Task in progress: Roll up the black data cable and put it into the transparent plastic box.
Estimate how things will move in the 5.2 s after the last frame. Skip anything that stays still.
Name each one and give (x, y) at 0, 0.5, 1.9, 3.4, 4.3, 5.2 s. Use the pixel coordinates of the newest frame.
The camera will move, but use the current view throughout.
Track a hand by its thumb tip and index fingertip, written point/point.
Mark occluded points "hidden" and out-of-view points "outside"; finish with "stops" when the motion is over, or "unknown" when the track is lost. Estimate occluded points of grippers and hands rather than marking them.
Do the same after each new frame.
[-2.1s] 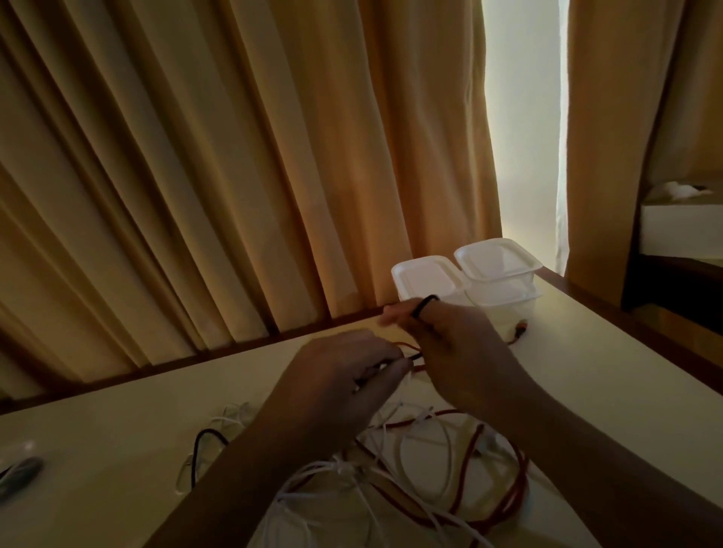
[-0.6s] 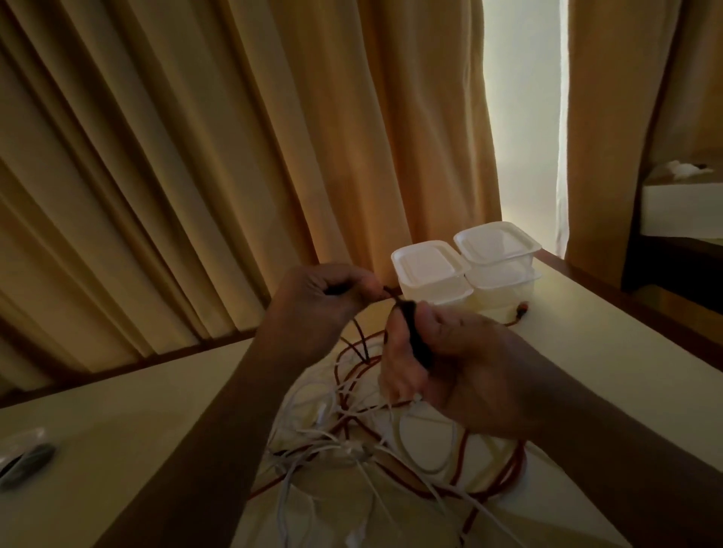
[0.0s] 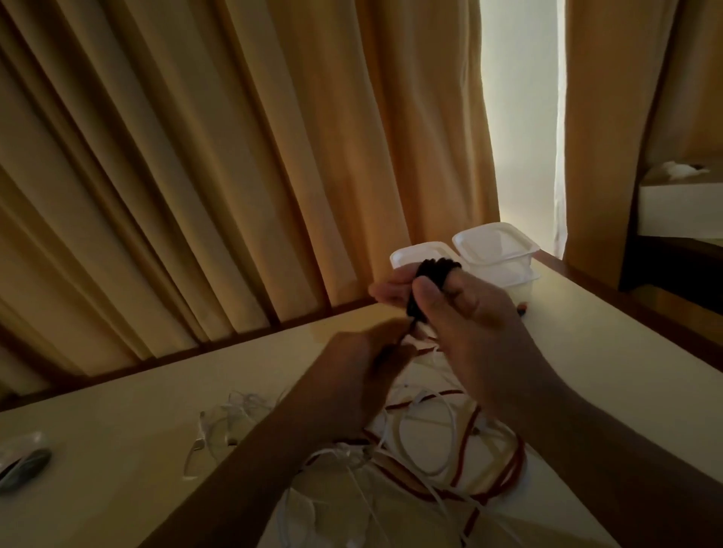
black data cable: (429, 282) (425, 284) (385, 339) (399, 343) (397, 343) (390, 344)
left hand: (420, 347)/(430, 355) (428, 376)/(439, 378) (359, 308)/(389, 317) (380, 322)/(390, 330) (370, 319)/(391, 337) (359, 327)/(373, 320)
right hand: (422, 285)/(399, 284) (410, 297)/(389, 311) (402, 313)/(384, 323) (409, 343)/(393, 330) (427, 323)/(413, 318) (406, 315)/(405, 351)

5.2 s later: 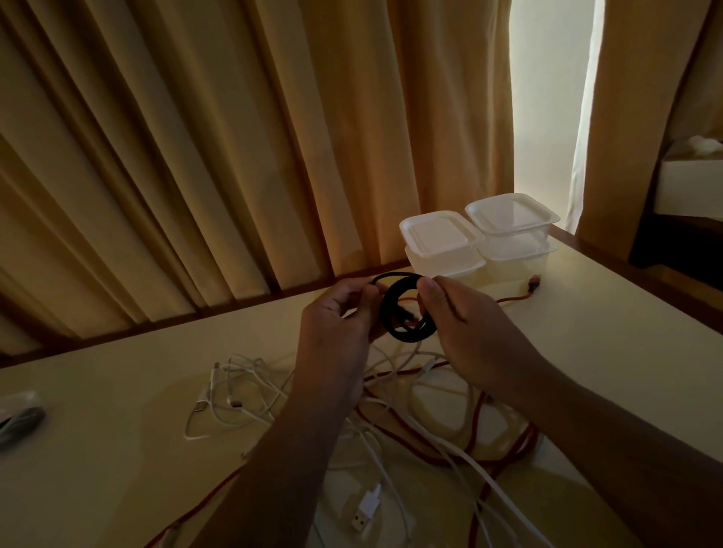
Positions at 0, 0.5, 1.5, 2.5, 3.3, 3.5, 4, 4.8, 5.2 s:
black data cable: (406, 308) (398, 316) (401, 320) (411, 310) (425, 304) (437, 299) (433, 288) (372, 288) (387, 290)
left hand: (372, 290)/(387, 284) (367, 296)/(387, 293) (384, 329)/(399, 309) (422, 354)/(406, 286) (412, 320)/(425, 284) (403, 315)/(410, 323) (407, 302)/(400, 273) (350, 282)/(370, 276) (368, 291)/(384, 275)
right hand: (425, 278)/(421, 316) (416, 286)/(406, 321) (407, 297)/(419, 315) (419, 290)/(430, 308) (431, 279)/(441, 299) (446, 271)/(453, 292) (447, 264)/(440, 288) (435, 285)/(433, 289) (433, 290)/(423, 295)

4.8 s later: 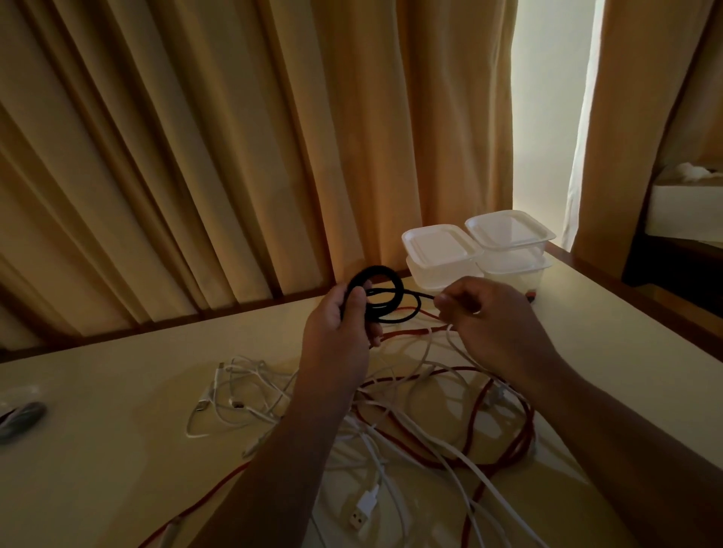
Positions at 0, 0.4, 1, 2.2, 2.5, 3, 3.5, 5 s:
black data cable: (377, 295) (391, 298) (398, 301) (402, 306) (402, 303) (401, 305) (401, 310) outside
left hand: (356, 288)/(375, 284) (373, 298)/(389, 283) (381, 293)/(391, 275) (383, 296)/(399, 283) (382, 295)/(392, 282) (388, 300)/(396, 282) (392, 309)/(399, 284) outside
right hand: (437, 294)/(435, 299) (435, 299)/(425, 304) (428, 312)/(418, 307) (430, 285)/(426, 272) (460, 270)/(442, 279) (436, 290)/(420, 302) (414, 312)/(413, 296) outside

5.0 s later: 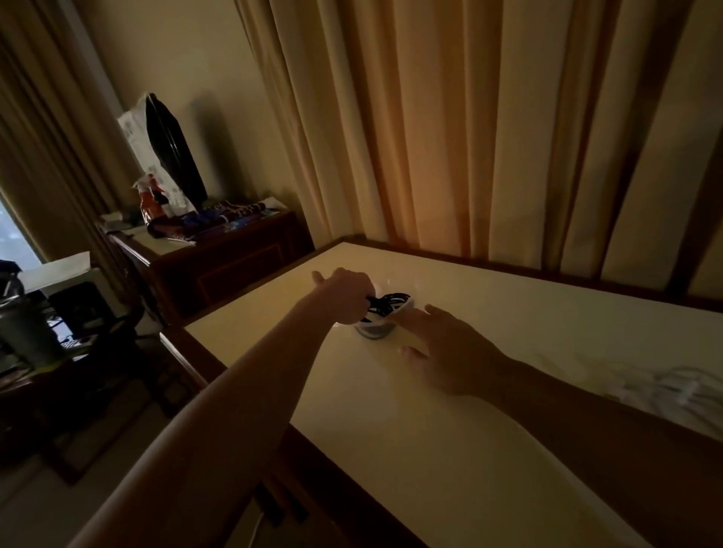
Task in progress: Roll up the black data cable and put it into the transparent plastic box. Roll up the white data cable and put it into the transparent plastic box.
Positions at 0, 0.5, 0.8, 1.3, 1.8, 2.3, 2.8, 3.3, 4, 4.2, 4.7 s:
white data cable: (655, 390) (655, 390) (655, 390) (655, 390) (655, 390) (655, 390) (655, 390) (655, 390) (679, 412) (691, 398) outside
transparent plastic box: outside outside outside outside outside (534, 289) (452, 322) (430, 323) stops
white plastic box lid: outside outside outside outside outside (452, 309) (312, 292) (318, 288) (336, 303) stops
left hand: (360, 301)/(363, 315) (530, 267)/(550, 261) outside outside unknown
right hand: (400, 347)/(384, 309) (617, 301)/(612, 273) outside unknown

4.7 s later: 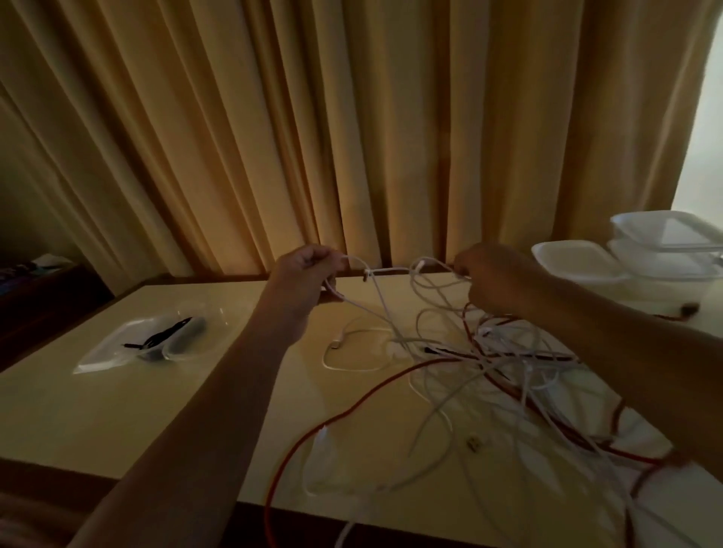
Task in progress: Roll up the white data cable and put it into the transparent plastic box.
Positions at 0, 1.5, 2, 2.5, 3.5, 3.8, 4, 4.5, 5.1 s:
white data cable: (386, 282) (387, 334) (373, 219) (399, 166) (469, 246) (520, 206) (522, 211) (509, 236) (523, 232)
left hand: (338, 257)/(345, 261) (372, 324)/(363, 320) (310, 164)/(314, 171) (412, 193)/(423, 223) (412, 247)/(393, 250) (501, 186)/(514, 217) (501, 219)/(511, 243) (514, 210)/(518, 221) (540, 239)/(530, 250)
right hand: (477, 288)/(461, 281) (403, 317)/(408, 308) (379, 248)/(383, 255) (416, 145)/(411, 163) (549, 170)/(536, 209) (547, 194)/(543, 228) (553, 203)/(555, 218) (513, 236)/(490, 281) (516, 232)/(503, 266)

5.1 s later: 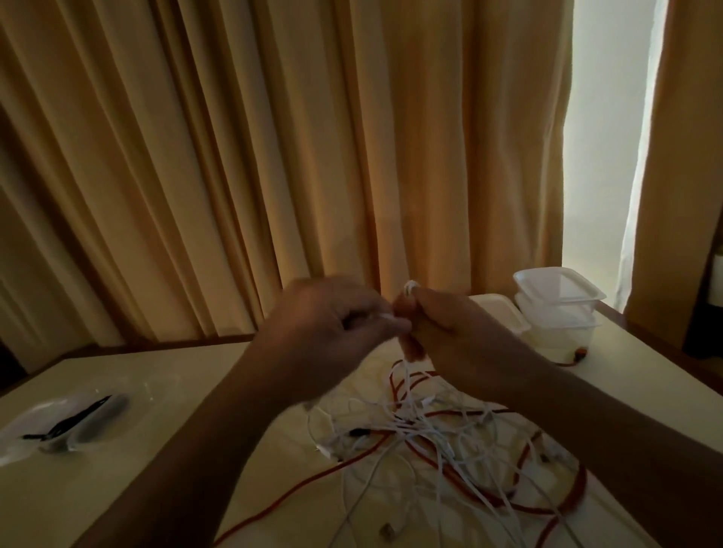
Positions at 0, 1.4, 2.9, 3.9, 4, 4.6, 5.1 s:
white data cable: (404, 307) (419, 355) (429, 367) (403, 352) (408, 356) (416, 362) (408, 360)
left hand: (405, 320)/(403, 327) (387, 277)/(397, 283) (414, 324)/(428, 333) (382, 314)/(396, 321) (389, 317)/(399, 324) (397, 324)/(402, 327) (382, 320)/(393, 328)
right hand: (399, 308)/(391, 339) (416, 353)/(409, 413) (422, 334)/(400, 362) (410, 362)/(401, 362) (412, 370)/(405, 363) (429, 379)/(409, 355) (429, 353)/(432, 351)

